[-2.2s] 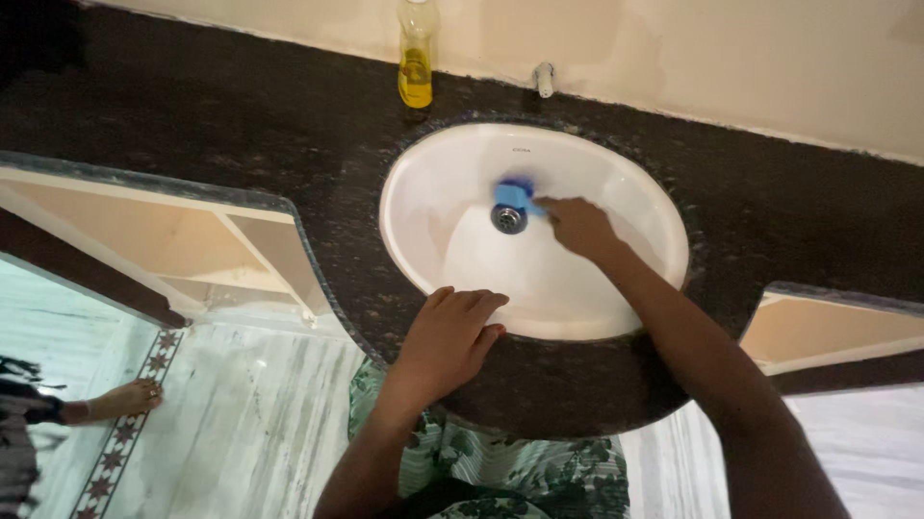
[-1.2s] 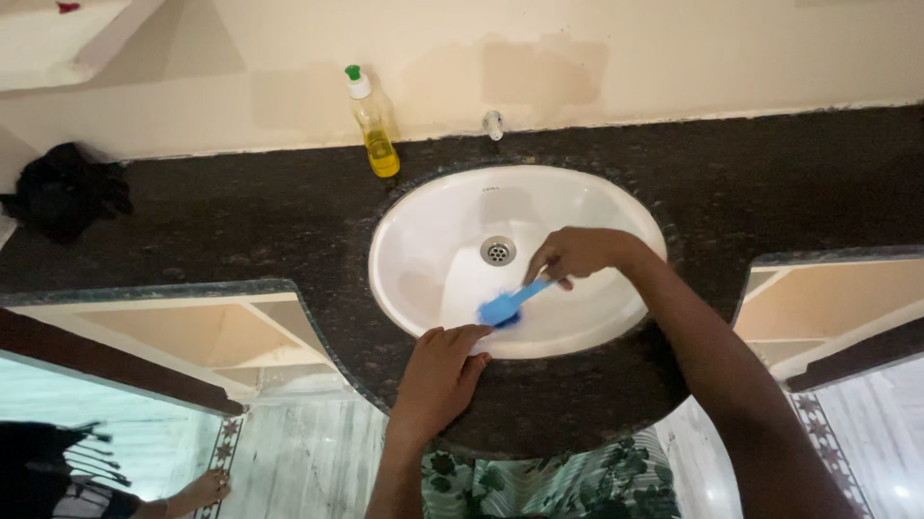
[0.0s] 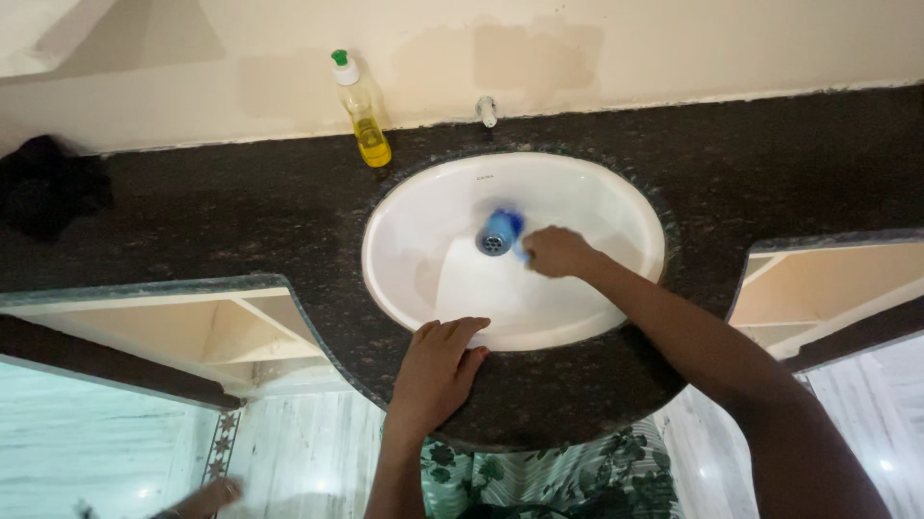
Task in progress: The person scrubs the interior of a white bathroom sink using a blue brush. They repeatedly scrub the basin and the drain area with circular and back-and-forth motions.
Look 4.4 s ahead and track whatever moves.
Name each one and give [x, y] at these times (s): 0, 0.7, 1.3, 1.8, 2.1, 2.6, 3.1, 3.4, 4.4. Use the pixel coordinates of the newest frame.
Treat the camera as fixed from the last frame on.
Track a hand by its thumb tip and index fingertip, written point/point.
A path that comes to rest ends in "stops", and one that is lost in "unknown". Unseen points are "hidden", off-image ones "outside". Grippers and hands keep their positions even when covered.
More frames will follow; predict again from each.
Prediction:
blue scrub brush: [510, 238] [477, 262] [514, 252] [503, 280] [553, 223] [552, 232] [516, 277] [552, 222] [509, 250]
left hand: [484, 349]/[485, 322] [483, 349]/[484, 323] [483, 351]/[485, 323] [483, 351]/[484, 324] [482, 350]/[485, 322] [484, 349]/[485, 322] [416, 325]/[369, 280] [446, 335]/[419, 288] [479, 352]/[477, 312]
right hand: [525, 268]/[527, 263] [524, 273]/[529, 274] [554, 267]/[547, 269] [540, 275]/[529, 272] [560, 247]/[545, 244] [573, 232]/[561, 236] [555, 246]/[544, 252] [570, 229]/[556, 230] [540, 238]/[522, 238]

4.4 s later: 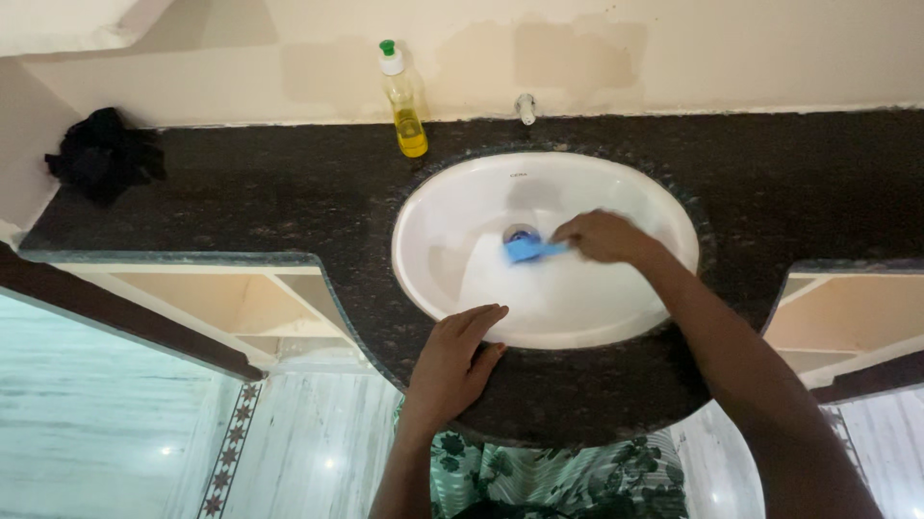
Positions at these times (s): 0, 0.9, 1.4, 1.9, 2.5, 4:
blue scrub brush: [537, 249] [554, 225] [586, 224] [577, 258] [551, 273] [528, 246]
right hand: [570, 240]/[551, 239] [578, 238]/[557, 229] [599, 228]/[594, 231] [598, 241]/[591, 243] [585, 250]/[576, 252] [554, 262]/[559, 271]

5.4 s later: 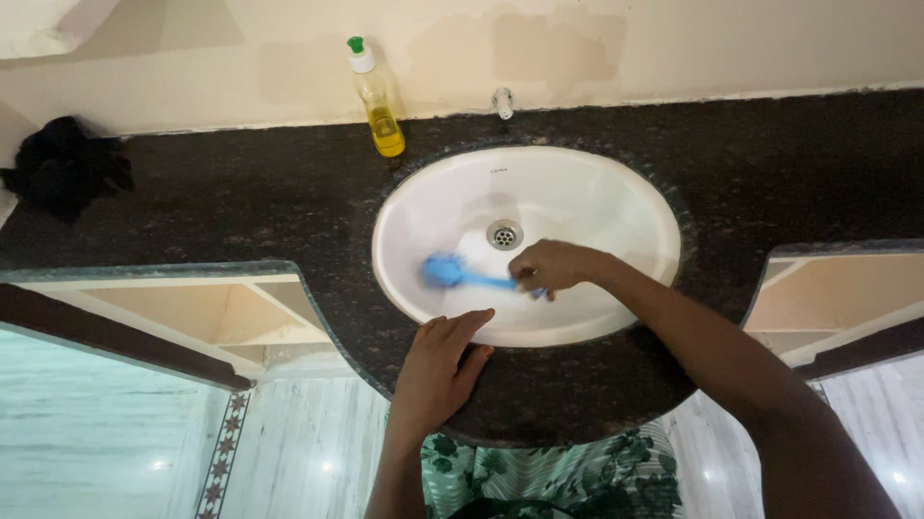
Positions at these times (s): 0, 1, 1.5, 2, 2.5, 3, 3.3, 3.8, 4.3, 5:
blue scrub brush: [471, 278] [500, 277] [547, 241] [592, 206] [597, 234] [596, 248] [593, 198] [547, 211] [451, 285] [521, 265]
right hand: [521, 286]/[527, 287] [563, 249]/[549, 253] [591, 227]/[583, 228] [618, 199]/[609, 198] [627, 204]/[623, 201] [617, 205]/[612, 209] [620, 174]/[616, 170] [565, 229]/[561, 221] [514, 267]/[499, 269] [554, 243]/[550, 243]

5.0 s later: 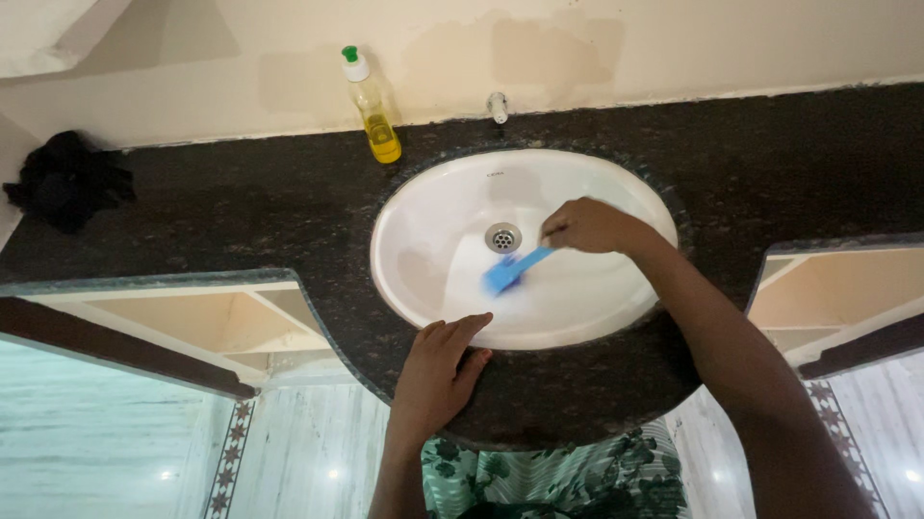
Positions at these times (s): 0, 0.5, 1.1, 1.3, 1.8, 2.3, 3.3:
blue scrub brush: [518, 267] [499, 280] [534, 231] [501, 261] [475, 263] [525, 255] [503, 249]
right hand: [552, 244]/[548, 245] [542, 252]/[541, 247] [558, 231]/[557, 232] [546, 246]/[544, 248] [533, 259]/[515, 256] [579, 206]/[570, 204] [645, 162]/[653, 139]

